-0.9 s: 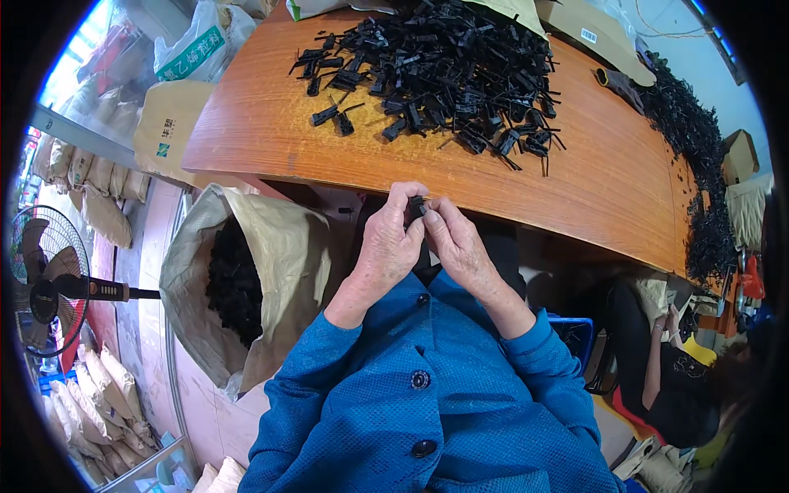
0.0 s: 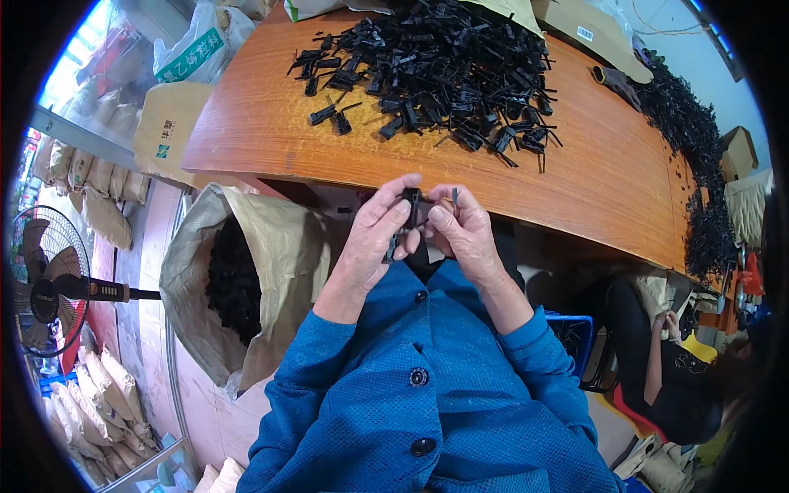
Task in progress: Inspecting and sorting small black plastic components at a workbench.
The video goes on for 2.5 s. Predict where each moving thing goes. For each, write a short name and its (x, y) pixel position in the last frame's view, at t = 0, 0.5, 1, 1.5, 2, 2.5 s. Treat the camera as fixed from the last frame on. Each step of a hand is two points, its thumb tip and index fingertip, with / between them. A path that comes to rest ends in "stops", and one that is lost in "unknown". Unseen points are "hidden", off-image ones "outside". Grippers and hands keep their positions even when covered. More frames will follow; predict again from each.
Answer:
small black plastic component: (411, 207) (420, 224) (417, 205) (416, 209) hidden hidden
black plastic component with thin stems: (504, 139) (504, 139) (504, 139) (504, 139) (504, 139) (527, 130)
left hand: (406, 203)/(417, 181) (430, 233)/(439, 201) (413, 219)/(417, 187) (412, 218)/(418, 191) (201, 243)/(193, 224) (248, 231)/(240, 206)
right hand: (432, 209)/(426, 204) (434, 209)/(425, 211) (430, 210)/(411, 201) (421, 211)/(405, 201) (496, 164)/(508, 157) (529, 141)/(534, 143)

